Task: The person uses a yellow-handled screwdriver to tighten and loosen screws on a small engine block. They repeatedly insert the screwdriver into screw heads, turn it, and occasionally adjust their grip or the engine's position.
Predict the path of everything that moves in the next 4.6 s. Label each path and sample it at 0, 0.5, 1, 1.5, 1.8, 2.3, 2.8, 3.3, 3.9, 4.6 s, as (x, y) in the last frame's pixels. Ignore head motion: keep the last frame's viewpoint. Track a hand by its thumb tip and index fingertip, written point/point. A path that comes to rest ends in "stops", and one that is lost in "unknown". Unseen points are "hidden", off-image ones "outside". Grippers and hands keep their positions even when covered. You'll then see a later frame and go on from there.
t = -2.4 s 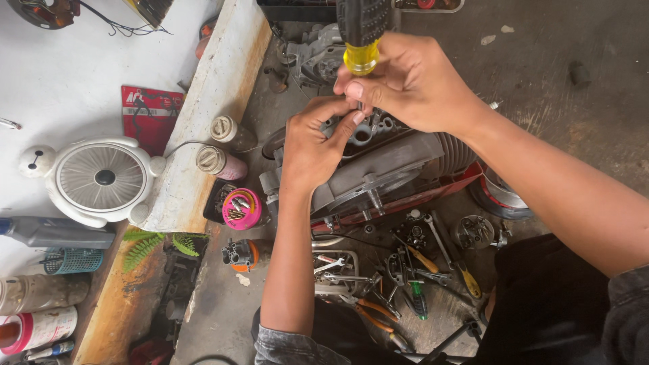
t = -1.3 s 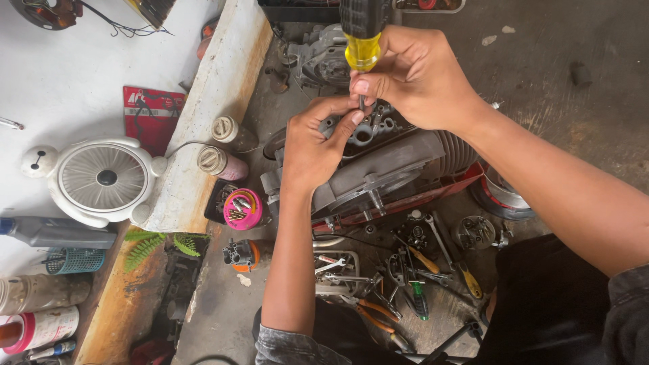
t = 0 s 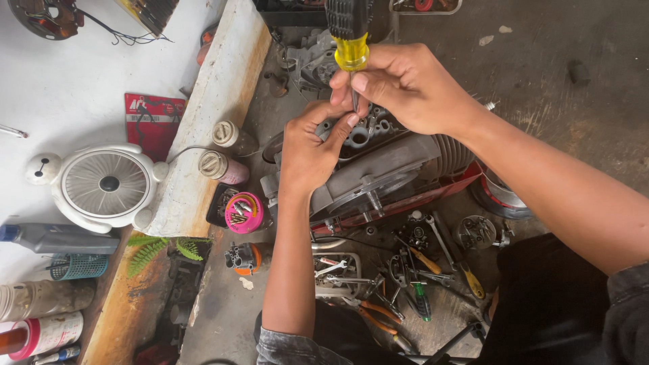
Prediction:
yellow and black handled screwdriver: (351, 51) (352, 54) (351, 47) (378, 28) (401, 18) (454, 85) (505, 176) (485, 190) (478, 186) (473, 179)
small metal screw: hidden hidden hidden (366, 117) (346, 107) (358, 137) (450, 243) hidden hidden hidden
left hand: (354, 117)/(355, 111) (354, 118)/(353, 110) (348, 123)/(352, 109) (353, 121)/(353, 116) (343, 113)/(341, 109) (352, 144)/(349, 129) (440, 244)/(448, 239) (424, 229)/(423, 227) (409, 236)/(410, 238) (401, 231)/(402, 231)
right hand: (353, 82)/(334, 84) (345, 84)/(345, 79) (353, 75)/(334, 81) (373, 60)/(355, 63) (392, 45)/(373, 42) (443, 117)/(424, 95) (491, 184)/(478, 185) (470, 199)/(470, 187) (467, 193)/(464, 182) (460, 185)/(454, 173)

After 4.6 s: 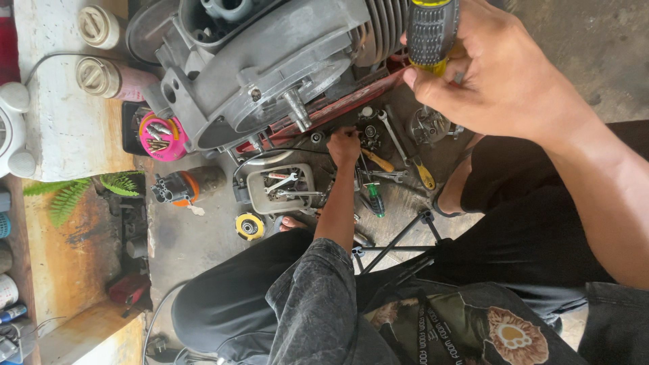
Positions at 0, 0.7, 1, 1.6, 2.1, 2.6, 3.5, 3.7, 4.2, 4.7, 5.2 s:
yellow and black handled screwdriver: (430, 57) (421, 55) (419, 52) (424, 35) (423, 37) (425, 45) (426, 52) (416, 65) (411, 59) (416, 64) (413, 69)
left hand: (354, 131)/(355, 131) (352, 137)/(355, 138) (346, 136)/(349, 136) (355, 130)/(353, 135) (352, 135)/(349, 134) (358, 131)/(354, 133) (348, 133)/(344, 133) (340, 133)/(315, 129) (333, 131)/(316, 127) (330, 136)/(317, 131) (321, 143)/(316, 141)
right hand: (411, 69)/(403, 50) (408, 68)/(417, 55) (406, 66)/(404, 42) (405, 49)/(411, 35) (404, 51)/(403, 27) (408, 57)/(405, 41) (411, 66)/(409, 46) (395, 86)/(394, 57) (392, 73)/(387, 47) (398, 77)/(395, 55) (397, 81)/(392, 59)

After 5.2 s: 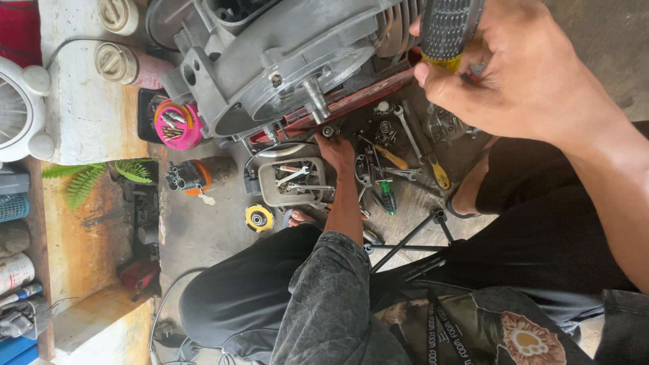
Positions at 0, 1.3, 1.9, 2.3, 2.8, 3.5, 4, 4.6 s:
yellow and black handled screwdriver: (442, 55) (447, 58) (442, 60) (456, 33) outside hidden hidden hidden
left hand: (334, 136)/(328, 134) (340, 137)/(331, 135) (344, 144)/(322, 136) (348, 150)/(333, 144) (382, 170)/(398, 159) outside outside outside
right hand: (424, 67)/(420, 43) (430, 69)/(425, 44) (424, 72)/(422, 51) (427, 45)/(431, 11) (403, 23)/outside unknown

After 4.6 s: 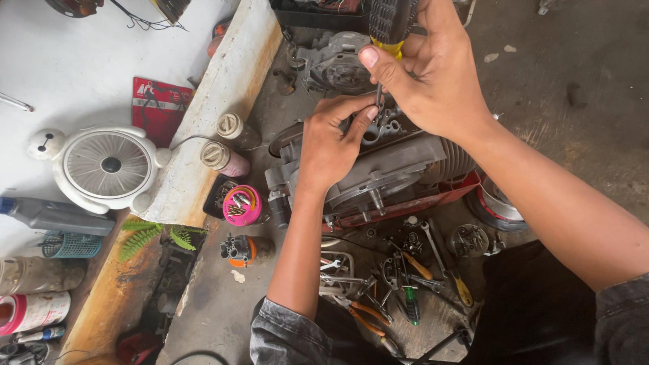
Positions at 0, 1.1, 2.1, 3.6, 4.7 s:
left hand: (372, 110)/(380, 99) (375, 112)/(379, 102) (377, 109)/(385, 99) (378, 108)/(388, 89) (378, 110)/(387, 98)
right hand: (366, 49)/outside (366, 18)/(375, 44) (366, 82)/(385, 54) (394, 62)/(368, 42) (381, 64)/(384, 59)

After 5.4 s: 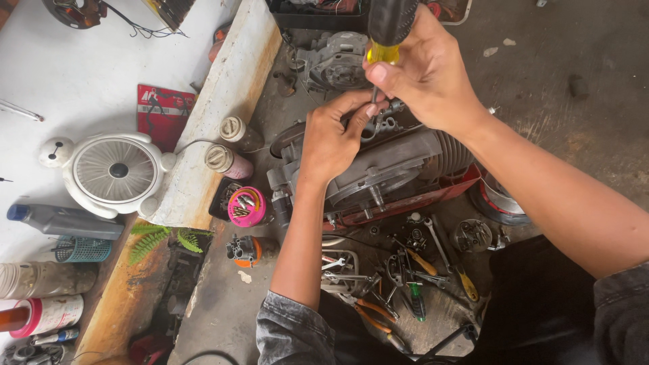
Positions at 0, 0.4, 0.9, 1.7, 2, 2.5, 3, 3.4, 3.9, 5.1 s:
right hand: (374, 68)/(372, 36) (370, 68)/(376, 41) (375, 66)/(381, 52) (365, 74)/(362, 77) (361, 82)/(362, 68) (368, 76)/(363, 76) (362, 79)/(375, 72) (367, 75)/(364, 72) (368, 71)/(369, 76) (359, 82)/(369, 71)

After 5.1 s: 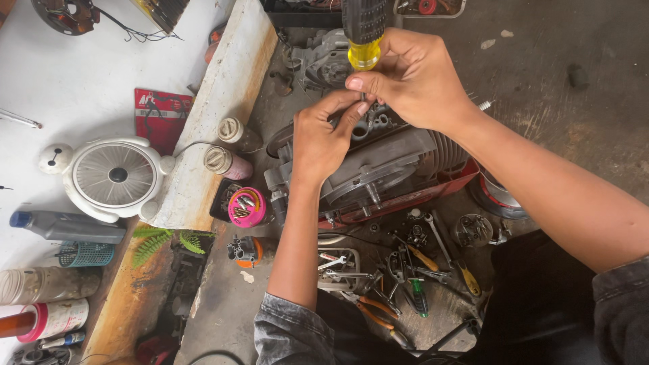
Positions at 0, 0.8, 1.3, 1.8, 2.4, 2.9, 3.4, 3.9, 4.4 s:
yellow and black handled screwdriver: (364, 52) (364, 50) (364, 44) (364, 47) (369, 43) (369, 47) (374, 35) (417, 22) (467, 135)
small brass screw: hidden hidden hidden hidden hidden hidden (359, 114) (364, 105) (412, 207)
left hand: (364, 105)/(368, 98) (363, 106)/(367, 97) (364, 107)/(369, 99) (363, 106)/(365, 97) (363, 106)/(362, 95) (363, 107)/(365, 98) (354, 116)/(363, 104) (358, 109)/(365, 103) (404, 206)/(406, 197)
right hand: (348, 81)/(358, 70) (353, 77)/(361, 75) (350, 75)/(358, 67) (355, 73)/(374, 78) (354, 69)/(366, 69) (350, 77)/(363, 69) (368, 60)/(352, 67) (406, 46)/(388, 51) (460, 138)/(451, 156)

